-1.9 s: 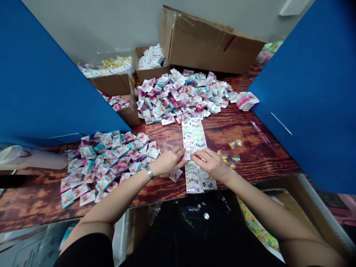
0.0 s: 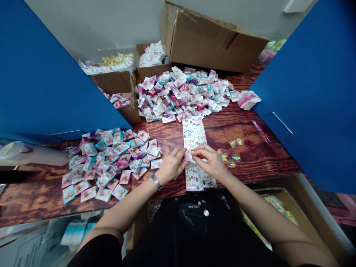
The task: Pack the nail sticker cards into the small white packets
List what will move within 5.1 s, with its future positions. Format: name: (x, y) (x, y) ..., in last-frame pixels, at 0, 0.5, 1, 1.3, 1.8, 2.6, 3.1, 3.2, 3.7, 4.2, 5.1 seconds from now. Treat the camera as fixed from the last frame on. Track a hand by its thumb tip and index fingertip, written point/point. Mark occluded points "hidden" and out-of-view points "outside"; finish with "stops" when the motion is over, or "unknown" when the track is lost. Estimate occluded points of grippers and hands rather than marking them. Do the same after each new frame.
left hand: (188, 161)/(189, 149) (189, 162)/(190, 150) (189, 161)/(190, 148) (194, 165)/(195, 152) (193, 165)/(195, 155) (190, 163)/(191, 148) (191, 163)/(188, 147) (187, 163)/(185, 148) (174, 157)/(171, 141) (197, 156)/(196, 152) (197, 163)/(199, 164)
right hand: (196, 157)/(192, 157) (195, 156)/(197, 153) (199, 161)/(193, 155) (199, 157)/(196, 156) (198, 159)/(201, 149) (195, 156)/(192, 154) (195, 165)/(191, 154) (193, 166)/(188, 155) (202, 150)/(198, 142) (201, 170)/(193, 168) (199, 161)/(195, 155)

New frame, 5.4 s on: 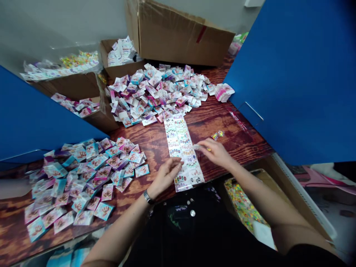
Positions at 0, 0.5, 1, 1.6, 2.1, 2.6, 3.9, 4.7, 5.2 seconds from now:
small white and pink packet: (163, 176) (163, 176) (151, 170) hidden hidden hidden hidden hidden hidden
nail sticker card: (197, 148) (205, 148) (203, 147) (203, 142) (202, 136) (195, 135) (204, 135) stops
long stack of nail sticker sheets: (182, 149) (182, 149) (182, 149) (182, 149) (185, 151) (188, 153) (193, 152) stops
left hand: (182, 165)/(182, 161) (154, 166)/(156, 162) (150, 178)/(156, 168) (148, 140)/(148, 132) unknown
right hand: (200, 148)/(196, 147) (206, 147)/(205, 148) (205, 146)/(204, 146) (204, 143)/(203, 142) (202, 136)/(201, 135) (196, 137)/(195, 136) (205, 135)/(204, 135) stops

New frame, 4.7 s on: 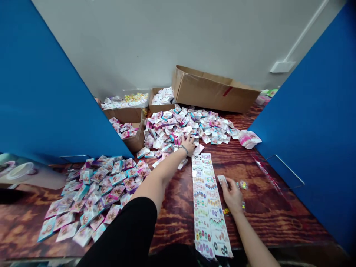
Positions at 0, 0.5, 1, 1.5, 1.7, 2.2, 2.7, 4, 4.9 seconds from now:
nail sticker card: (222, 179) (222, 180) (223, 182) (237, 173) (197, 211) (157, 222) (178, 216) (190, 217) (193, 214)
left hand: (195, 151)/(196, 146) (185, 160)/(185, 159) (183, 213)/(182, 203) (183, 243)/(184, 233) (182, 238)/(181, 219) (159, 232)/(158, 215) (168, 200)/(174, 187) (188, 230)/(183, 209) (187, 221)/(185, 210)
right hand: (223, 181)/(223, 180) (223, 182)/(223, 180) (223, 183)/(224, 181) (236, 176)/(236, 172) (203, 216)/(200, 207) (165, 226)/(159, 219) (178, 217)/(178, 213) (199, 222)/(190, 220) (198, 220)/(196, 213)

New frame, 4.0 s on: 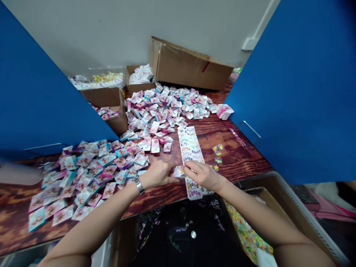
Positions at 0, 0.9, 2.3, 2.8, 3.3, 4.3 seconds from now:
small white and pink packet: (177, 172) (181, 171) (184, 174) (182, 172) stops
left hand: (181, 180)/(176, 169) (180, 177)/(177, 170) (181, 178)/(184, 167) (180, 177)/(179, 160) (179, 178)/(180, 164) (180, 179)/(178, 160)
right hand: (189, 172)/(182, 173) (188, 172)/(186, 168) (187, 172)/(184, 168) (186, 170)/(183, 168) (187, 172)/(184, 170) (186, 180)/(180, 172)

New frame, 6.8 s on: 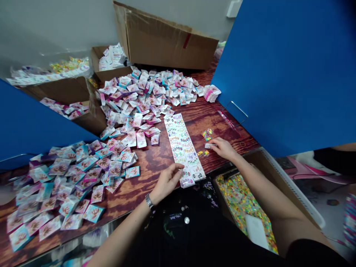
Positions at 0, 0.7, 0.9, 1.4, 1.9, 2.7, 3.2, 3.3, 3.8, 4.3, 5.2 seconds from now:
nail sticker card: (209, 146) (208, 147) (197, 146) (172, 161) (173, 161) (173, 162) (173, 162) (173, 162) (174, 160) (175, 160) hidden
small white and pink packet: hidden (156, 137) (164, 146) (169, 163) (170, 164) (171, 165) (171, 164) (171, 164) (170, 166) (171, 164) (169, 167)
left hand: (183, 171)/(184, 168) (161, 143)/(155, 140) (162, 152)/(159, 143) (168, 170)/(168, 158) (168, 171)/(169, 158) (170, 170)/(170, 157) (168, 170)/(170, 157) (168, 170)/(171, 157) (171, 170)/(171, 159) (171, 172)/(174, 161) (169, 171)/(166, 155)
right hand: (211, 146)/(208, 145) (208, 147)/(208, 146) (199, 149)/(197, 143) (180, 162)/(172, 163) (177, 162)/(173, 158) (176, 165)/(174, 162) (174, 164)/(176, 159) (175, 164)/(176, 159) (175, 164)/(174, 159) (173, 165)/(175, 161) (173, 173)/(165, 164)

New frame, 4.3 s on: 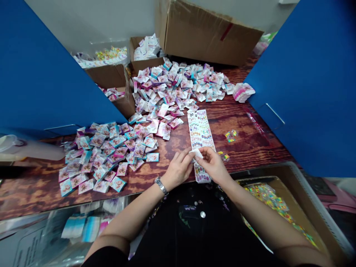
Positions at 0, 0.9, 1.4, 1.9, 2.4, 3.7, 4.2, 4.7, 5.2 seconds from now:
small white and pink packet: (193, 156) (192, 157) (180, 161) (169, 165) (169, 165) hidden hidden hidden hidden
nail sticker card: hidden hidden (198, 143) (192, 142) (194, 155) (220, 149) (228, 157) (226, 161) (229, 153)
left hand: (191, 163)/(196, 153) (189, 162)/(189, 146) (157, 153)/(154, 138) (192, 157)/(197, 161) (197, 162)/(198, 161) (139, 152)/(141, 140) (158, 152)/(158, 140) (169, 144)/(167, 135) (167, 136)/(171, 135)
right hand: (196, 157)/(197, 153) (195, 164)/(190, 153) (198, 147)/(194, 134) (198, 153)/(194, 152) (200, 151)/(194, 145) (222, 147)/(221, 145) (231, 156)/(229, 156) (228, 159)/(225, 157) (232, 155)/(230, 153)

